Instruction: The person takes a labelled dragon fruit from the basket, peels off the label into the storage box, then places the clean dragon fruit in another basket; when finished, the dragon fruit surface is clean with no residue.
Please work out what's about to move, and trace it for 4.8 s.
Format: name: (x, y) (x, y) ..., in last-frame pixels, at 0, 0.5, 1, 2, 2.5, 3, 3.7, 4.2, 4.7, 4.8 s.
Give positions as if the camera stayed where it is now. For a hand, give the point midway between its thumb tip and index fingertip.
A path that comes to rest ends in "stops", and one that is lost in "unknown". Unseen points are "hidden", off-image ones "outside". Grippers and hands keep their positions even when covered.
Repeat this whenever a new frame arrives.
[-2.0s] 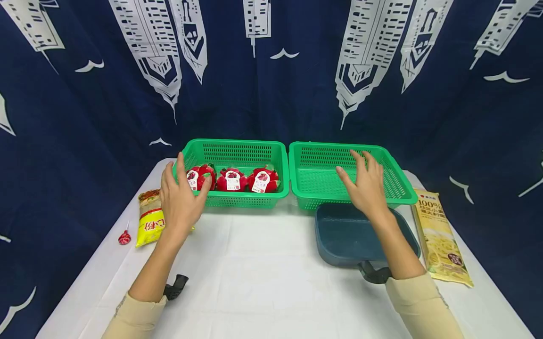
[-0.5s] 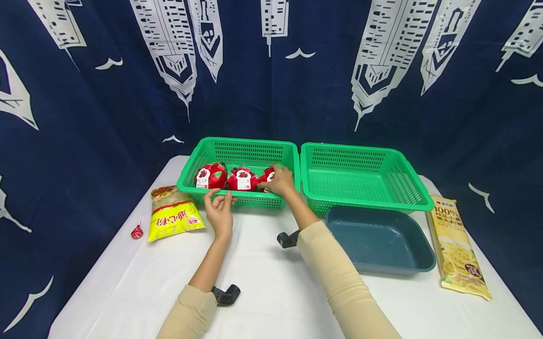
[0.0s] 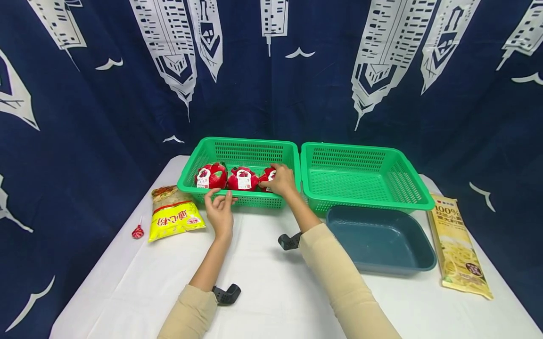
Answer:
red dragon fruit: (268, 178) (277, 161) (287, 239) (272, 247) (269, 245) (272, 239) stops
white fruit label sticker: (271, 176) (281, 166) (298, 251) (289, 249) (285, 245) (283, 240) stops
left hand: (230, 190) (230, 190) (231, 190) (231, 190) (230, 191) (283, 232) (284, 239) stops
right hand: (271, 173) (280, 158) (286, 240) (291, 250) (289, 246) (288, 242) (296, 232) (295, 235) stops

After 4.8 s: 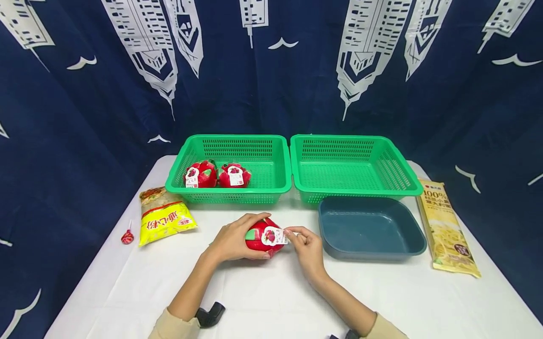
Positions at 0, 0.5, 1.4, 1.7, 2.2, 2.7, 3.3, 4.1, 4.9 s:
red dragon fruit: (262, 237) (262, 236) (263, 237) (263, 236) (264, 236) (264, 237) (255, 242) (255, 240) (353, 125)
white fruit label sticker: (274, 236) (290, 239) (348, 228) stops
left hand: (275, 234) (275, 234) (274, 232) (274, 232) (274, 232) (275, 232) (259, 237) (257, 234) (358, 124)
right hand: (290, 232) (313, 232) (354, 219) (351, 221) (353, 223) (350, 228) (356, 215) (410, 180) (411, 181)

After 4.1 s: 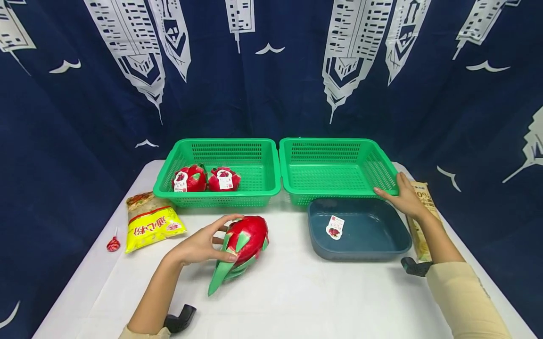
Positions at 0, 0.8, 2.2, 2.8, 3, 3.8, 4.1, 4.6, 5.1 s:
red dragon fruit: (244, 242) (338, 127) (346, 169) (342, 171) stops
left hand: (246, 236) (344, 126) (351, 163) (284, 138) (216, 149) (196, 192) (196, 192) (201, 192) (205, 192)

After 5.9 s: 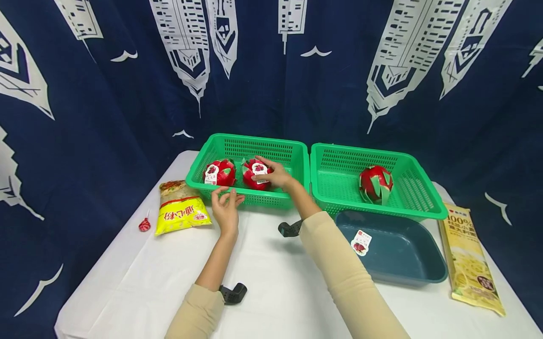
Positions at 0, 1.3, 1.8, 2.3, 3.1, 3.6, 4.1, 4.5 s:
red dragon fruit: (257, 174) (282, 245) (281, 236) stops
white fruit label sticker: (260, 171) (293, 254) (294, 240) (292, 238) (290, 238) (291, 237) (327, 250) (392, 247)
left hand: (237, 188) (238, 189) (240, 188) (293, 232) stops
right hand: (260, 166) (296, 245) (301, 238) (299, 236) (307, 231) (308, 232) (343, 236) (398, 232)

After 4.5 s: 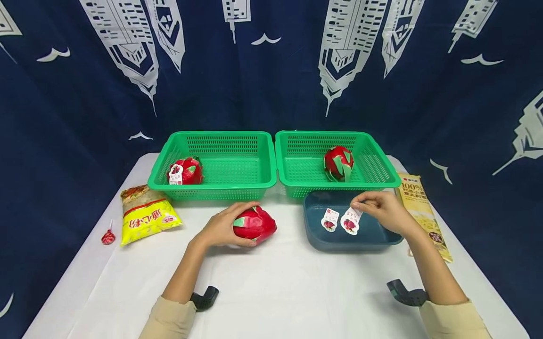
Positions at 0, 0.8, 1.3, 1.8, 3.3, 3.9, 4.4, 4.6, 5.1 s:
red dragon fruit: (254, 226) (253, 226) (253, 226) (254, 226) (245, 236) (295, 158) (317, 134) (312, 156) (309, 162)
left hand: (263, 223) (263, 223) (263, 223) (263, 223) (248, 233) (297, 158) (323, 134) (318, 151) (315, 155)
right hand: (357, 206) (347, 214) (347, 219) (347, 222) (378, 160) (385, 173) stops

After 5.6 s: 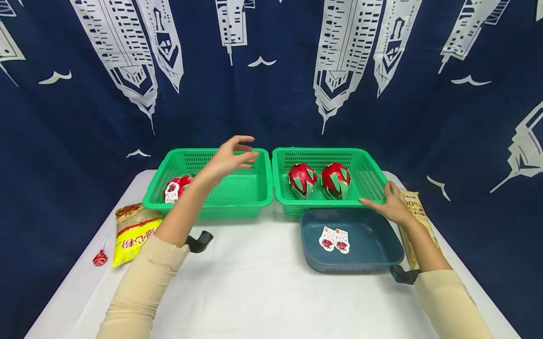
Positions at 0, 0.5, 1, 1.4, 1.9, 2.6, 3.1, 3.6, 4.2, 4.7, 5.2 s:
red dragon fruit: (178, 188) (178, 188) (178, 188) (178, 188) (178, 188) (182, 188) (209, 156) (265, 270) (252, 261) (247, 257) (251, 253)
white fruit label sticker: (171, 192) (171, 192) (171, 192) (171, 192) (171, 192) (172, 191) (206, 167) (274, 290) (263, 266) (262, 259) (261, 254)
left hand: (261, 147) (171, 199) (196, 203) (196, 203) (195, 204) (195, 203) (196, 203) (200, 204) (202, 204) (232, 210) (264, 251)
right hand: (382, 190) (380, 190) (358, 179) (228, 152) (184, 171) (184, 180) (217, 152) (272, 266) (265, 243) (271, 244) (277, 236)

